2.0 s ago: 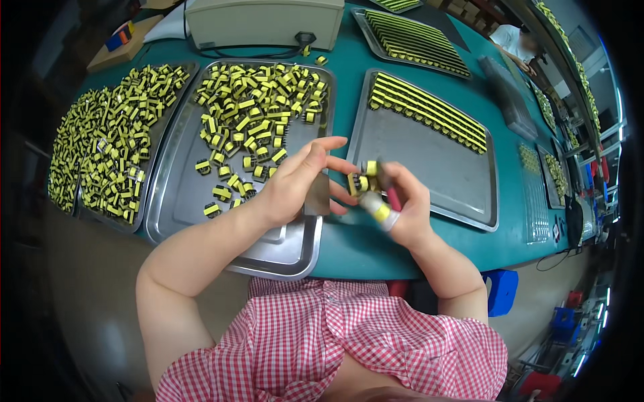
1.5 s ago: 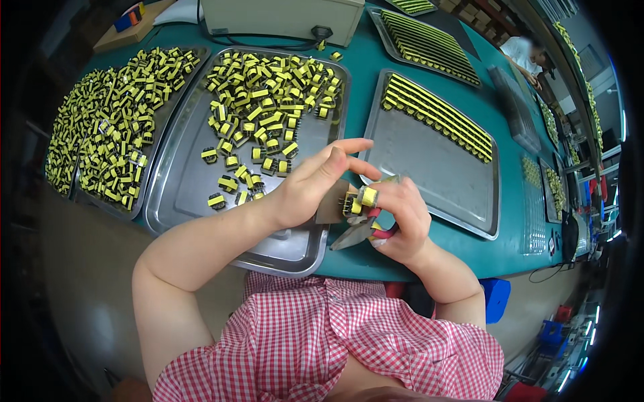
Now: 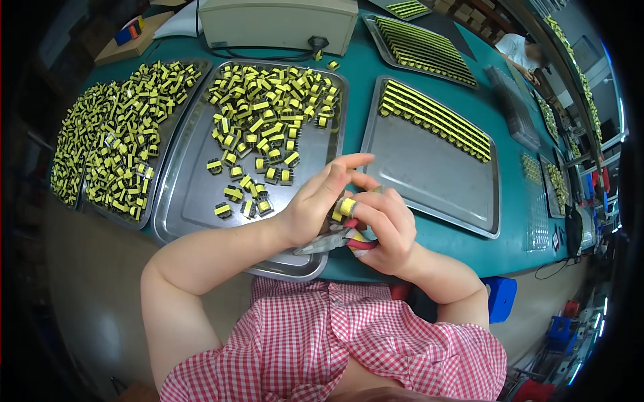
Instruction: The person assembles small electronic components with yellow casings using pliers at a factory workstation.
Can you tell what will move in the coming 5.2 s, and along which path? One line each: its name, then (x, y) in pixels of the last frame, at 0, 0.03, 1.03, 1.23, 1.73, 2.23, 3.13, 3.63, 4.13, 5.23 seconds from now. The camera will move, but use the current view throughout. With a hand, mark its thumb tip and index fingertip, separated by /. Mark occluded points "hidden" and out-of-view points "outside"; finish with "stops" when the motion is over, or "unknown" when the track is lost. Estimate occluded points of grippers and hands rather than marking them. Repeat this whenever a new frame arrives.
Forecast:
red-handled pliers: (338, 238) (340, 237) (406, 124) (407, 125) (401, 115) (407, 115) (386, 170) (359, 198) (377, 181) (378, 185)
yellow and black component: (338, 214) (338, 213) hidden hidden hidden hidden (397, 116) stops
yellow and black component: (286, 177) (286, 177) (286, 177) (286, 177) (286, 177) (286, 177) (308, 150) (333, 172) (362, 197) (340, 167)
left hand: (336, 161)/(368, 158) (336, 160)/(367, 157) (302, 108)/(318, 112) (302, 106)/(318, 110) (298, 100)/(315, 106) (306, 128)/(301, 123) (306, 154)/(302, 142) (353, 190)/(353, 182) (351, 204)/(353, 181) (346, 188)/(335, 160)
right hand: (346, 221)/(353, 203) (346, 219)/(353, 201) (400, 132)/(411, 122) (404, 135)/(413, 121) (400, 123)/(407, 112) (402, 119)/(413, 108) (380, 183)/(394, 158) (355, 212)/(368, 183) (371, 205)/(363, 183) (375, 200)/(390, 181)

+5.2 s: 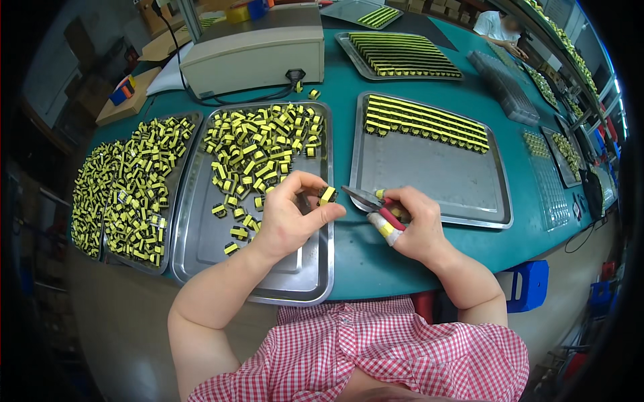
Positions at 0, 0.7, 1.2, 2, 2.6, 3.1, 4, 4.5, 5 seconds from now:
left hand: (340, 213)/(325, 188) (341, 212)/(322, 188) (340, 212)/(323, 189) (342, 210)/(323, 192) (338, 210)/(328, 184) (339, 214)/(329, 190) (341, 204)/(335, 182) (340, 204)/(338, 181) (345, 211)/(333, 186)

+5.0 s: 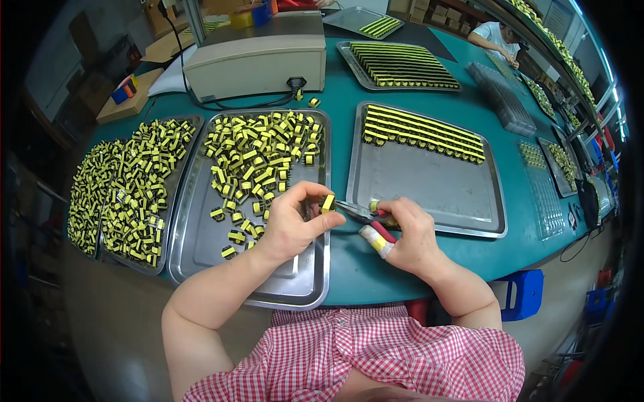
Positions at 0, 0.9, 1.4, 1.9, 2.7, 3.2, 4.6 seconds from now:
red-handled pliers: (364, 215) (368, 218) (369, 217) (374, 211) (370, 215) (367, 212) (396, 203)
small flat metal plate: (307, 210) (312, 215) (314, 216) (311, 214) (313, 217) (309, 212) (328, 232)
yellow and black component: (327, 203) (331, 207) (331, 207) (329, 206) (332, 210) (330, 204) (366, 216)
left hand: (342, 218)/(331, 194) (343, 223)/(330, 202) (346, 223)/(330, 203) (341, 222)/(329, 200) (344, 226)/(331, 203) (342, 221)/(330, 198) (325, 197)/(345, 185)
right hand: (367, 232)/(381, 210) (375, 232)/(390, 210) (377, 230)/(392, 207) (381, 225)/(395, 200) (377, 230)/(392, 208) (371, 227)/(384, 208) (371, 230)/(369, 203)

